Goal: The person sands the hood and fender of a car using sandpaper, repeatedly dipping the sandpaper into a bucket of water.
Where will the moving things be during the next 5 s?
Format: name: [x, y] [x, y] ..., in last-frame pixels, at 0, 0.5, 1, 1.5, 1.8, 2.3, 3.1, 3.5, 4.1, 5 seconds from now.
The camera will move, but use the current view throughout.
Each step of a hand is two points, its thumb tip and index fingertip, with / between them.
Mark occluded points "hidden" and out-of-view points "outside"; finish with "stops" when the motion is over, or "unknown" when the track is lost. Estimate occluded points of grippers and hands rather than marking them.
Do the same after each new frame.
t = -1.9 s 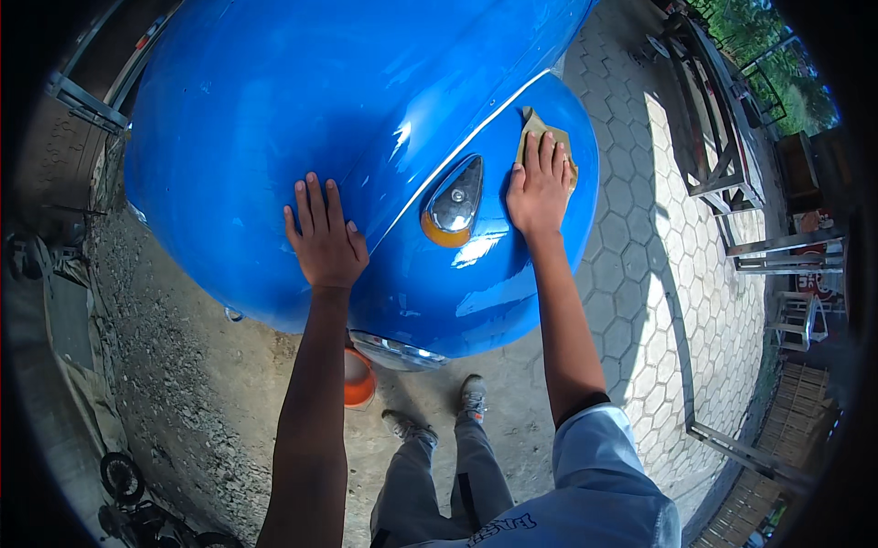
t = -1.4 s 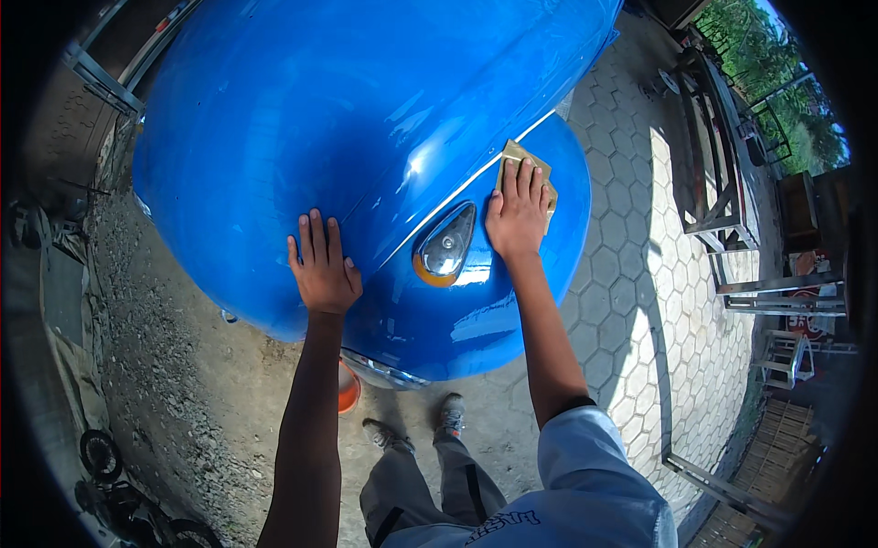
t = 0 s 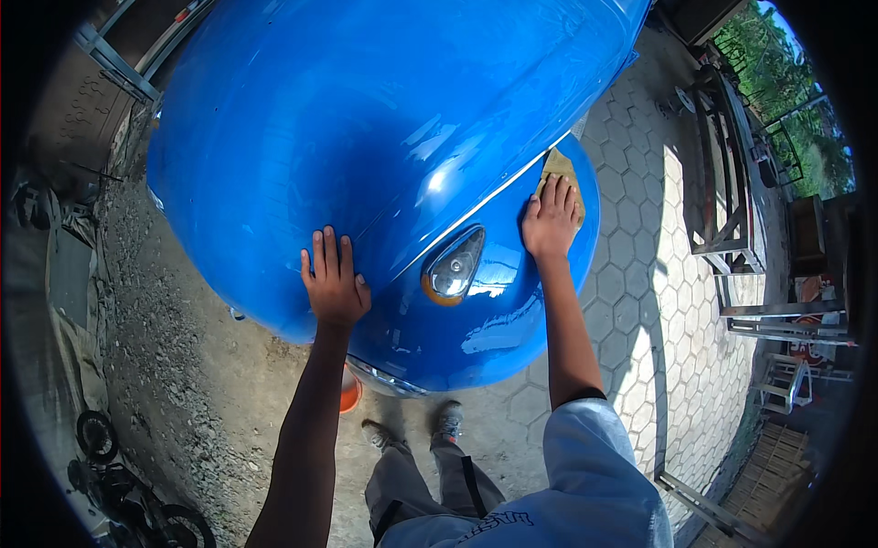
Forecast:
tan sandpaper sheet: [561, 185] [551, 185] [543, 197] [527, 223] [550, 200] [542, 189] [523, 285] [528, 239] [485, 327] [429, 304]
right hand: [530, 207]/[549, 181] [519, 204]/[536, 175] [509, 219]/[528, 187] [498, 246]/[516, 212] [521, 219]/[539, 187] [507, 213]/[524, 182] [490, 316]/[508, 281] [501, 268]/[513, 233] [460, 329]/[472, 294] [408, 328]/[390, 300]

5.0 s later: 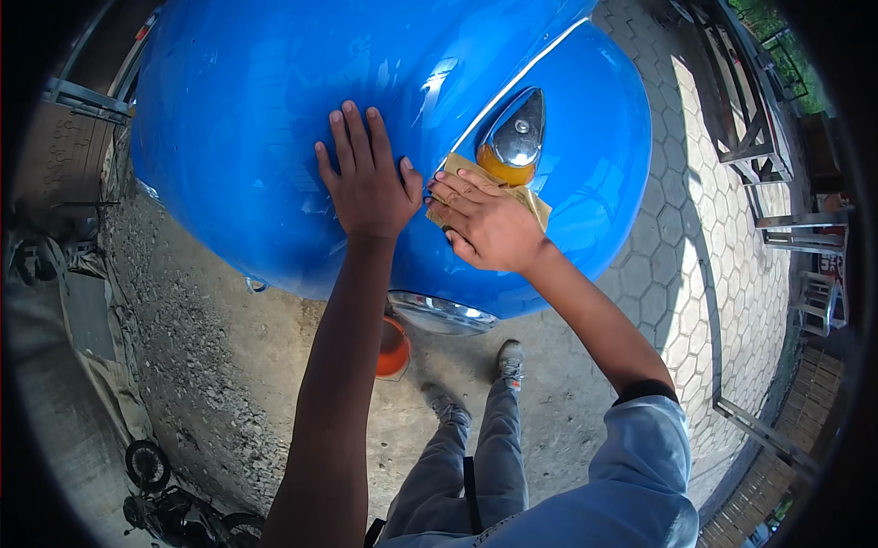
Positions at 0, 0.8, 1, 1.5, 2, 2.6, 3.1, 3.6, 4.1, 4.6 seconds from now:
tan sandpaper sheet: [487, 199] [522, 219] [523, 227] [534, 240] [557, 219] [565, 210] [576, 198] [592, 187] [585, 175] [601, 162]
right hand: [466, 234]/[438, 203] [529, 241]/[527, 192] [520, 265]/[522, 218] [496, 254]/[523, 209] [524, 224]/[555, 188] [537, 213]/[564, 177] [547, 204]/[564, 165] [561, 203]/[567, 162] [559, 183]/[575, 145] [578, 169]/[594, 136]

